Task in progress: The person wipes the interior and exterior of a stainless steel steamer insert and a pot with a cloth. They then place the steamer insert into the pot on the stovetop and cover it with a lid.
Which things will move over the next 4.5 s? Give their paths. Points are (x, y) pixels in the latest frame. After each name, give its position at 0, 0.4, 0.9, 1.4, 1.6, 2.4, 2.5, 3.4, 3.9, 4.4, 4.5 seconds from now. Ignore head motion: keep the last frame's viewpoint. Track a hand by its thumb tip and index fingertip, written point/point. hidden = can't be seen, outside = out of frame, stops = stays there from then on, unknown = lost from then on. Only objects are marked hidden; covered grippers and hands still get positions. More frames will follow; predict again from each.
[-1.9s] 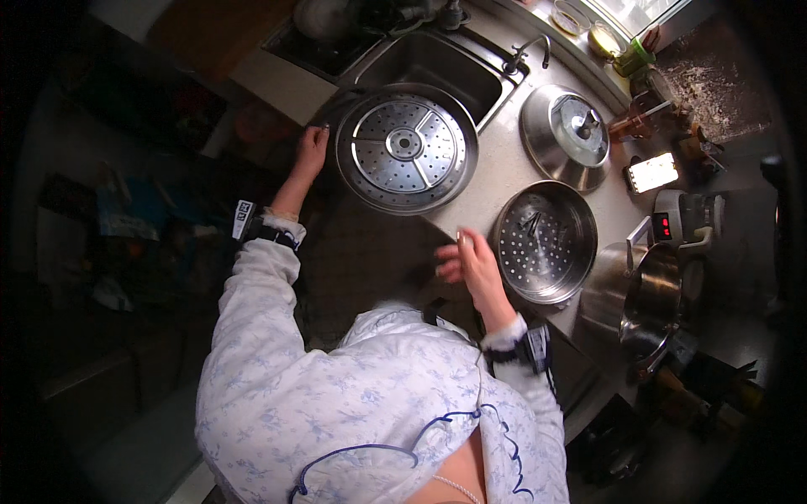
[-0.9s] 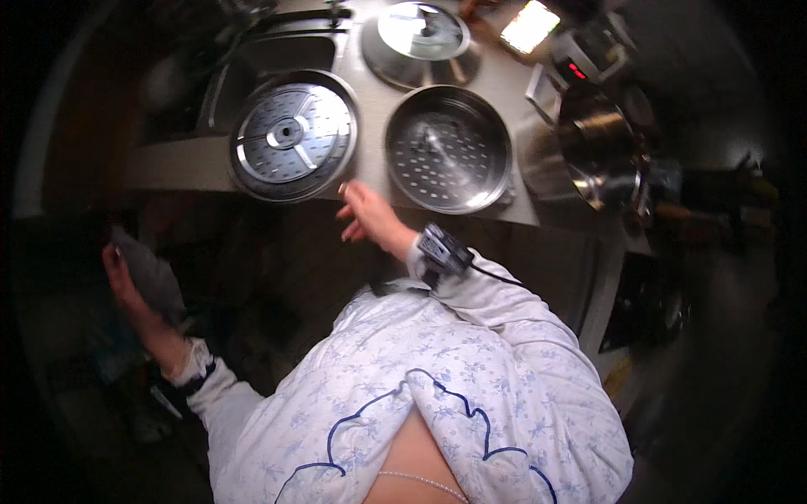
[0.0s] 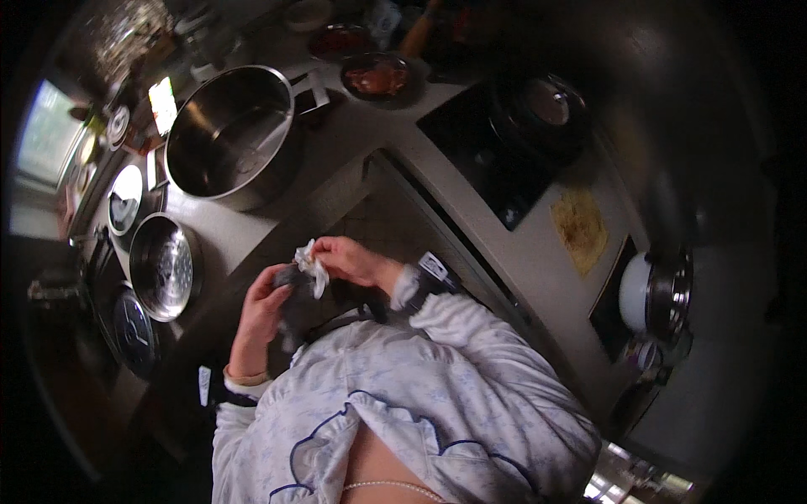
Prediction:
gray cloth: (291, 300) (451, 201) (499, 154) (492, 154) (492, 149) (550, 144) (569, 156) (570, 232) (535, 227) (410, 132) (390, 119)
crumpled white tissue: (311, 266) (533, 218) (590, 107) (564, 92) (566, 93) (615, 107) (627, 123) (617, 223) (648, 193) (452, 168) hidden
black pot with glass lid: (540, 113) (540, 113) (540, 113) (532, 109) (534, 108) (584, 122) (597, 138) (588, 227) (594, 219) stops
left hand: (290, 288)/(291, 267) (427, 174)/(432, 166) (495, 113)/(494, 112) (488, 120)/(487, 125) (488, 119)/(487, 123) (551, 122)/(545, 126) (566, 138)/(560, 141) (565, 233)/(557, 234) (525, 218)/(519, 228) (414, 162)/(413, 149) (407, 165)/(406, 140)
right hand: (316, 262)/(308, 261) (553, 217)/(548, 201) (598, 110)/(598, 104) (568, 90)/(563, 90) (570, 90)/(564, 90) (620, 110)/(614, 106) (633, 125)/(626, 121) (620, 220)/(617, 217) (655, 191)/(654, 185) (466, 164)/(463, 153) (431, 153)/(423, 143)

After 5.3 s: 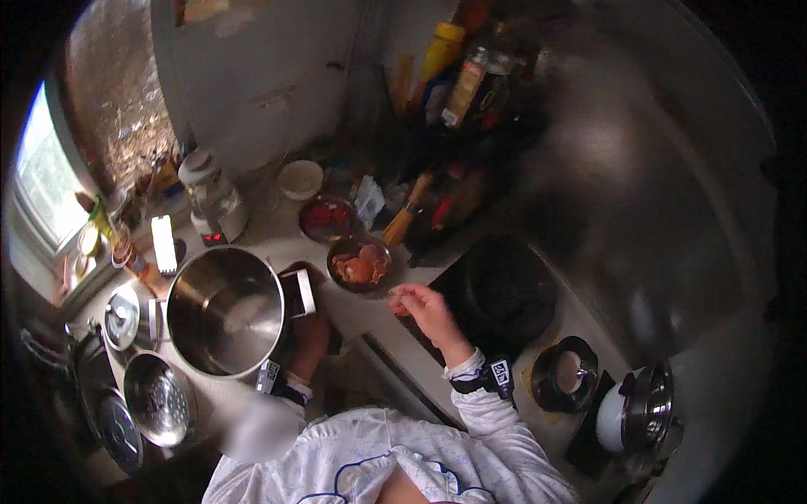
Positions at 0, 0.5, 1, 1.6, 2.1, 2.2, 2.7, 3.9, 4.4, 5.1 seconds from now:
metal tongs: hidden hidden hidden outside outside (492, 28) (389, 342) (536, 355) (535, 329) (538, 331)
left hand: (328, 327)/(326, 310) (276, 382)/(288, 372) (234, 374)/(243, 369) (238, 366)/(244, 361) (245, 370)/(247, 361) (260, 367)/(262, 354) (353, 385)/(351, 361) (371, 418)/(368, 413) (357, 421)/(354, 417) (357, 415)/(354, 411)
right hand: (402, 294)/(394, 290) (525, 33)/(517, 34) outside outside (495, 11)/(502, 13) (468, 48)/(459, 54) (390, 378)/(392, 373) (560, 378)/(561, 373) (544, 331)/(548, 344) (540, 333)/(543, 347)

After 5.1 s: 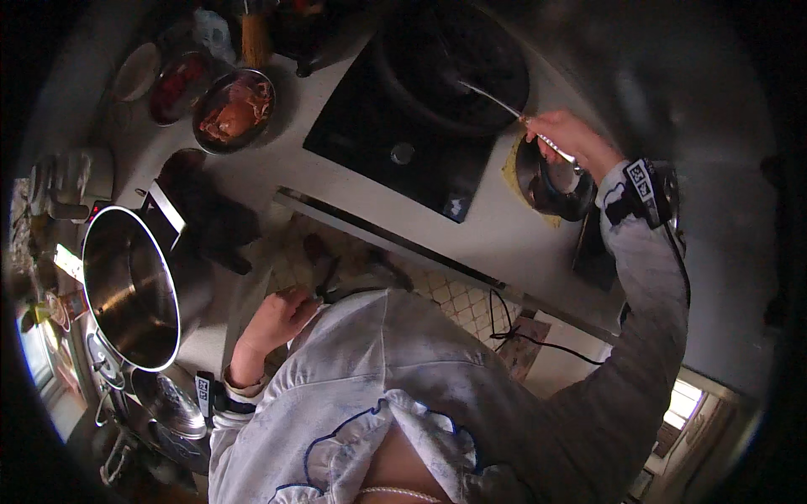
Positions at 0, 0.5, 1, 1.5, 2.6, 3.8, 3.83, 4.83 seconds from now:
metal tongs: (520, 118) (465, 119) (428, 113) (446, 105) (151, 168) (622, 40) (618, 38) (627, 32)
large stainless steel pot: (139, 287) (139, 287) (139, 287) (139, 287) (146, 278) (506, 30) (502, 30) (483, 51)
left hand: (315, 308)/(312, 302) (312, 303)/(310, 298) (294, 303)/(292, 301) (291, 301)/(291, 302) (111, 341)/(116, 350) outside outside outside
right hand: (523, 122)/(531, 142) (481, 123)/(495, 149) (448, 117)/(466, 138) (462, 101)/(490, 127) (183, 196)/(194, 179) (607, 59)/(606, 62) (603, 59)/(602, 62) (598, 69)/(604, 66)

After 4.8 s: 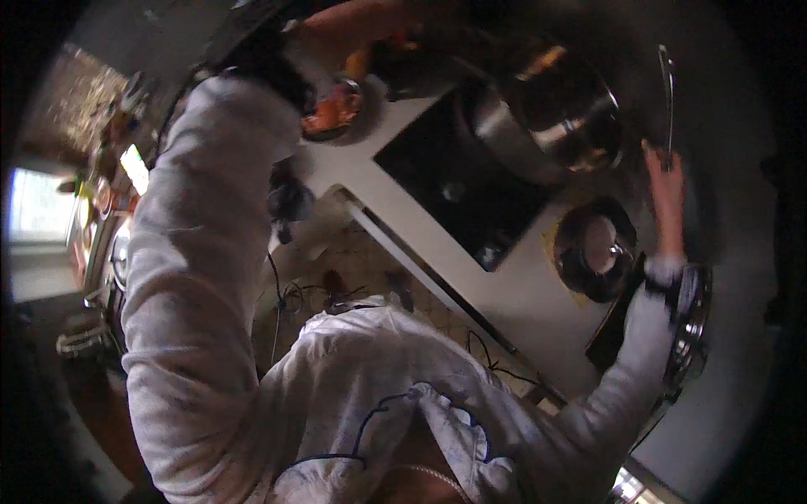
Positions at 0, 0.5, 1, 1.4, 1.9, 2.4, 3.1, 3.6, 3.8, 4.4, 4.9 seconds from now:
metal tongs: (667, 111) (246, 177) (238, 190) stops
round stove knob: (453, 192) (453, 192) (466, 192) (470, 186) (464, 196) (468, 195) (458, 190) (450, 190) (447, 186) (447, 178) (479, 159)
left hand: (471, 5)/(476, 11) (98, 206)/(114, 188) (179, 248)/(185, 241) (217, 211)/(220, 210) (221, 188)/(226, 180) (218, 147)/(221, 142) (259, 164)/(260, 144) (278, 257)/(282, 244) (287, 282)/(292, 268) (320, 301)/(321, 290) (237, 320)/(245, 317)
right hand: (640, 148)/(648, 148) (254, 205)/(269, 178) (474, 193)/(484, 204) (473, 183)/(484, 200) (457, 197)/(475, 196) (458, 194)/(485, 192) (449, 187)/(477, 191) (443, 186)/(472, 189) (436, 184)/(462, 189) (440, 174)/(469, 178) (469, 155)/(493, 167)

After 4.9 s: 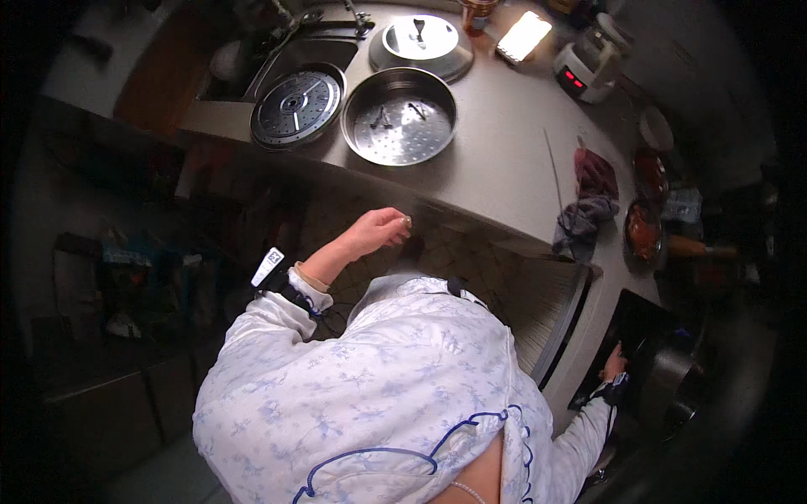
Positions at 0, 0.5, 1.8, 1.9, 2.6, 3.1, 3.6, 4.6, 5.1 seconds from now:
flat perforated steel steamer plate: (298, 106) (298, 106) (298, 106) (298, 106) (298, 106) (263, 88) (264, 93) (271, 6) (271, 29)
small metal support clips: (397, 116) (397, 116) (412, 119) (416, 120) (393, 119) (369, 112) (384, 111) (411, 111) (412, 116)
left hand: (404, 221)/(409, 225) (368, 129)/(370, 121) (396, 123)/(397, 120) (396, 125)/(397, 121) (274, 122)/(248, 117) (269, 132)/(256, 132) (278, 130)/(260, 130) (211, 100)/(223, 91) (216, 117)/(227, 107)
right hand: (620, 341)/(614, 361) (615, 322)/(615, 323) (427, 134)/(430, 123) (430, 136)/(433, 125) (413, 126)/(419, 121) (369, 119)/(367, 109) (301, 114)/(302, 110) (435, 97)/(443, 94) (416, 124)/(425, 113)

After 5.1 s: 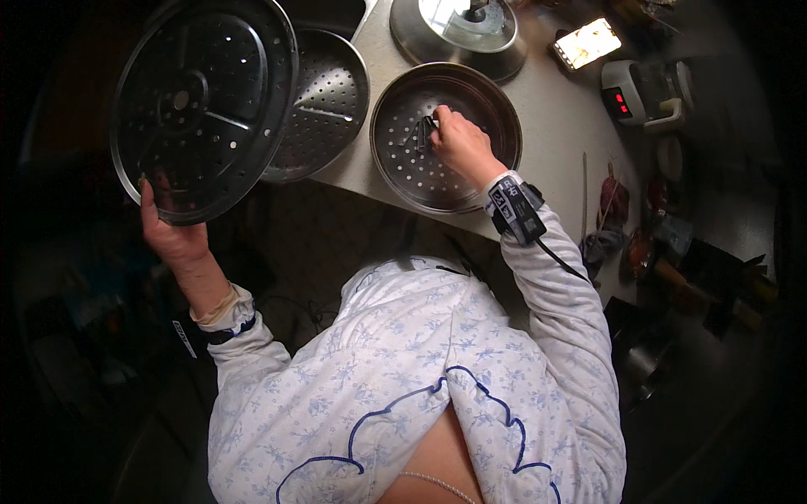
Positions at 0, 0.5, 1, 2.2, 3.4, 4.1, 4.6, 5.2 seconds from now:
flat perforated steel steamer plate: (195, 103) (239, 104) (285, 101) (510, 183) (643, 288) (668, 300) (659, 287) (697, 349)
small metal support clips: (427, 130) (422, 124) (467, 123) (582, 366) (632, 364) (661, 372) (625, 365) hidden
left hand: (144, 187)/(155, 157) (182, 172)/(191, 154) (228, 159)/(231, 140) (345, 175)/(395, 156) (608, 326)/(605, 244) (639, 335)/(667, 265) (639, 312)/(645, 252) (734, 334)/(726, 329)
right hand: (431, 139)/(442, 121) (425, 142)/(431, 121) (465, 120)/(463, 108) (593, 371)/(582, 363) (626, 370)/(626, 365) (651, 373)/(651, 370) (621, 370)/(624, 370) (701, 416)/(696, 412)

